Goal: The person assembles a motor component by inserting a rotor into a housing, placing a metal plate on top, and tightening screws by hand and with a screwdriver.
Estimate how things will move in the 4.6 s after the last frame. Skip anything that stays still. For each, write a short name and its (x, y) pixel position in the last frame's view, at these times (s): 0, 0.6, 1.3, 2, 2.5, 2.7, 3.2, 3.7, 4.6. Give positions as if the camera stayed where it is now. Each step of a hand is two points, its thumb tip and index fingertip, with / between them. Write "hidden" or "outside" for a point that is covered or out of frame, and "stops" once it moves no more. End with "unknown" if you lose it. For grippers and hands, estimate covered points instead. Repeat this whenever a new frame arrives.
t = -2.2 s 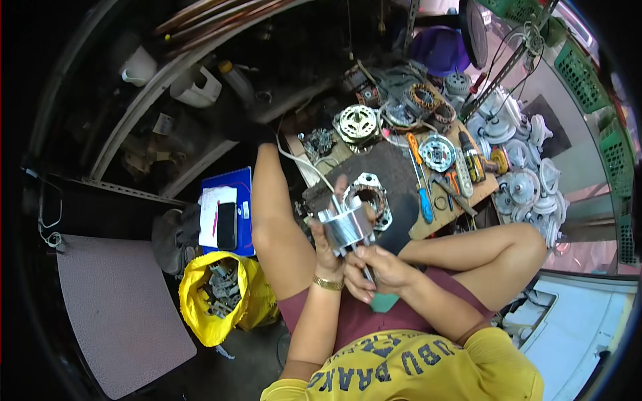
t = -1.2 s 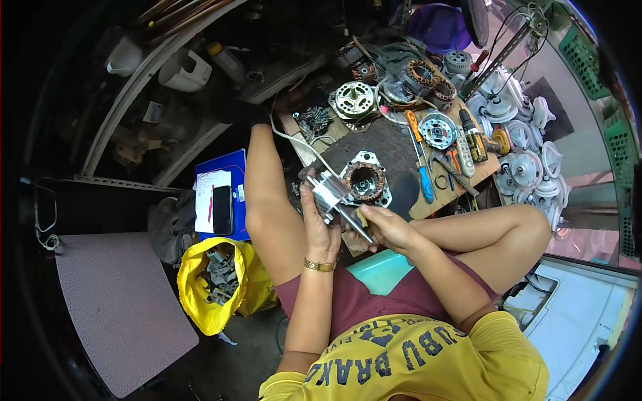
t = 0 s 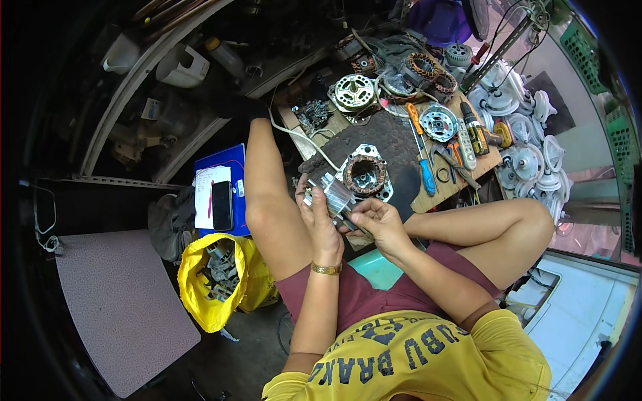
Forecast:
silver motor rotor with shaft: (334, 197) (337, 200) (341, 204) (337, 189) (330, 209) (329, 216) (335, 222) (336, 196) (324, 223)
left hand: (312, 189)/(309, 177) (319, 193)/(312, 176) (315, 194)/(325, 177) (321, 181)/(311, 155) (285, 219)/(316, 150) (283, 213)/(317, 145) (321, 220)/(321, 154) (319, 201)/(311, 157) (280, 224)/(315, 168)
right hand: (353, 214)/(351, 213) (353, 215)/(346, 224) (344, 225)/(347, 241) (346, 215)/(347, 233) (346, 237)/(350, 270) (344, 235)/(347, 264) (350, 237)/(352, 261) (344, 227)/(359, 245) (339, 233)/(341, 255)

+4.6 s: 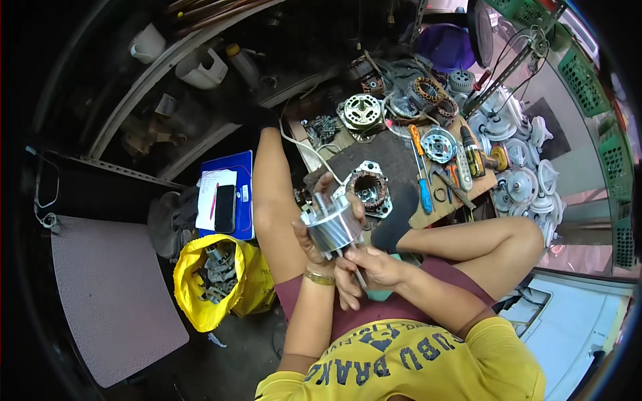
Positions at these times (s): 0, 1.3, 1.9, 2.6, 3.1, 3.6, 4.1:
silver motor rotor with shaft: (333, 227) (342, 204) (341, 210) (348, 211) (336, 229) (335, 213) (335, 213)
left hand: (296, 221)/(330, 175) (330, 207)/(326, 175) (330, 203)/(321, 167) (329, 206)/(334, 168) (326, 209)/(335, 163) (311, 199)/(324, 180) (309, 199)/(321, 183)
right hand: (344, 239)/(344, 260) (348, 234)/(352, 253) (350, 236)/(357, 253) (352, 236)/(352, 258) (348, 249)/(350, 281) (356, 222)/(348, 247) (359, 230)/(346, 247)

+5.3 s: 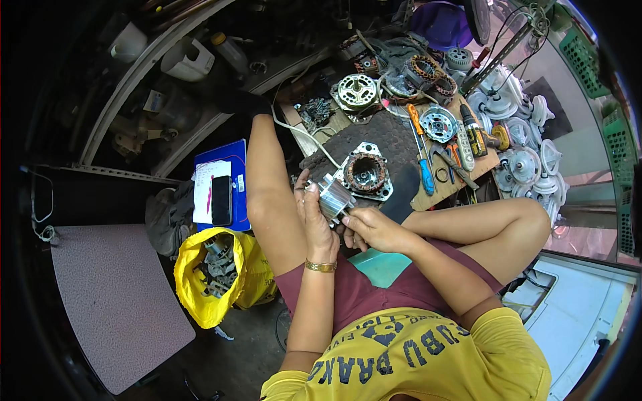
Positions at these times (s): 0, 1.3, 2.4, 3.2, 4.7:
silver motor rotor with shaft: (333, 198) (328, 214) (316, 216) (311, 212) (327, 200)
left hand: (310, 186)/(311, 173) (303, 201)/(317, 175) (287, 203)/(307, 160) (288, 199)/(304, 160) (295, 189)/(321, 151)
right hand: (343, 219)/(348, 235) (340, 231)/(347, 253) (331, 229)/(334, 252) (326, 228)/(337, 255) (338, 218)/(342, 244)

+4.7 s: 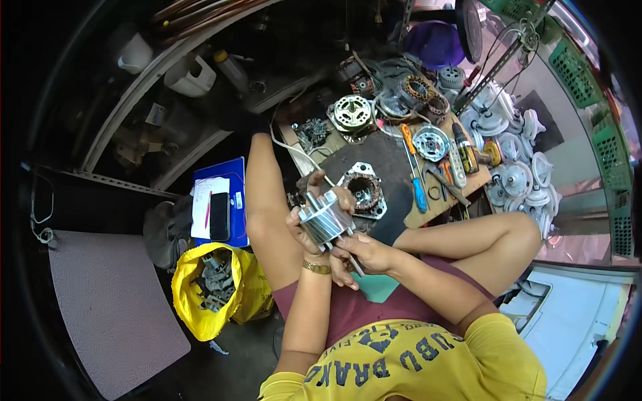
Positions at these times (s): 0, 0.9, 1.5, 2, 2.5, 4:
silver motor rotor with shaft: (326, 221) (343, 216) (340, 218) (304, 206) (318, 266) (321, 157)
left hand: (296, 209)/(321, 174) (323, 202)/(331, 167) (313, 205)/(335, 172) (263, 200)/(279, 166) (280, 253)/(310, 213) (306, 139)/(313, 126)
right hand: (336, 237)/(339, 261) (348, 237)/(341, 250) (346, 238)/(338, 246) (323, 230)/(323, 243) (326, 282)/(326, 295) (324, 182)/(322, 195)

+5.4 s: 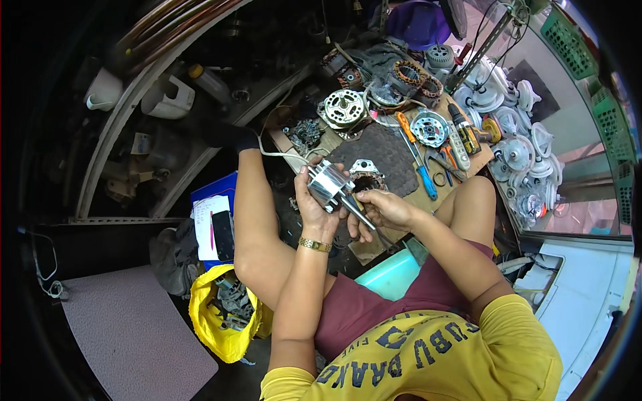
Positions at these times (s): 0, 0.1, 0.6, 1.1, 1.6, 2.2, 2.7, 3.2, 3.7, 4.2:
silver motor rotor with shaft: (330, 186) (330, 187) (331, 206) (342, 219) (348, 206) (352, 201) (356, 206) (352, 230) (354, 211) (369, 208)
small yellowish piece of sandpaper: (358, 204) (358, 204) (349, 229) hidden hidden hidden hidden hidden hidden hidden
left hand: (299, 169)/(321, 159) (300, 169)/(321, 160) (299, 187)/(327, 169) (317, 201)/(329, 183) (321, 194)/(331, 180) (326, 188)/(343, 176) (325, 193)/(347, 172) (315, 208)/(349, 185) (326, 197)/(345, 179) (349, 199)/(366, 179)
right hand: (358, 194)/(348, 218) (358, 195)/(349, 219) (354, 224)/(358, 244) (354, 244)/(358, 252) (354, 236)/(360, 246) (357, 229)/(362, 242) (367, 235)/(369, 256) (368, 249)/(373, 274) (366, 238)/(369, 259) (373, 240)/(375, 260)

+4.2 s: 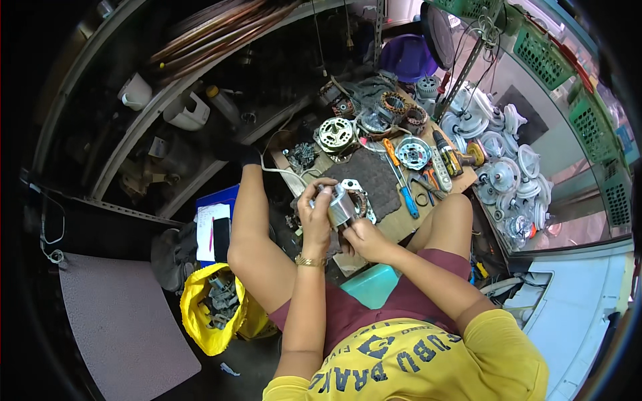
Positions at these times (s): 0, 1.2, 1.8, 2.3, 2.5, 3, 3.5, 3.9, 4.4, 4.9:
silver motor rotor with shaft: (338, 207) (338, 219) (315, 182) (305, 165) (301, 164) (315, 171) (352, 184) (339, 186) (329, 182) (318, 182)
gray cloth rag: (368, 89) (368, 89) (368, 89) (368, 89) (364, 86) (461, 84) (363, 205) (356, 207) (347, 218) (342, 220)
left hand: (319, 195)/(336, 183) (318, 205)/(335, 193) (292, 171)/(303, 170) (282, 154)/(293, 154) (282, 154)/(291, 154) (293, 161)/(302, 161) (331, 167)/(339, 173) (322, 170)/(329, 175) (304, 169)/(318, 165) (291, 169)/(309, 164)
right hand: (343, 236)/(345, 255) (346, 242)/(352, 262) (360, 183)/(357, 177) (358, 113)/(362, 111) (351, 94)/(358, 88) (480, 68)/(466, 62) (365, 203)/(365, 194) (361, 211)/(363, 205) (350, 211)/(357, 208) (348, 214)/(355, 208)

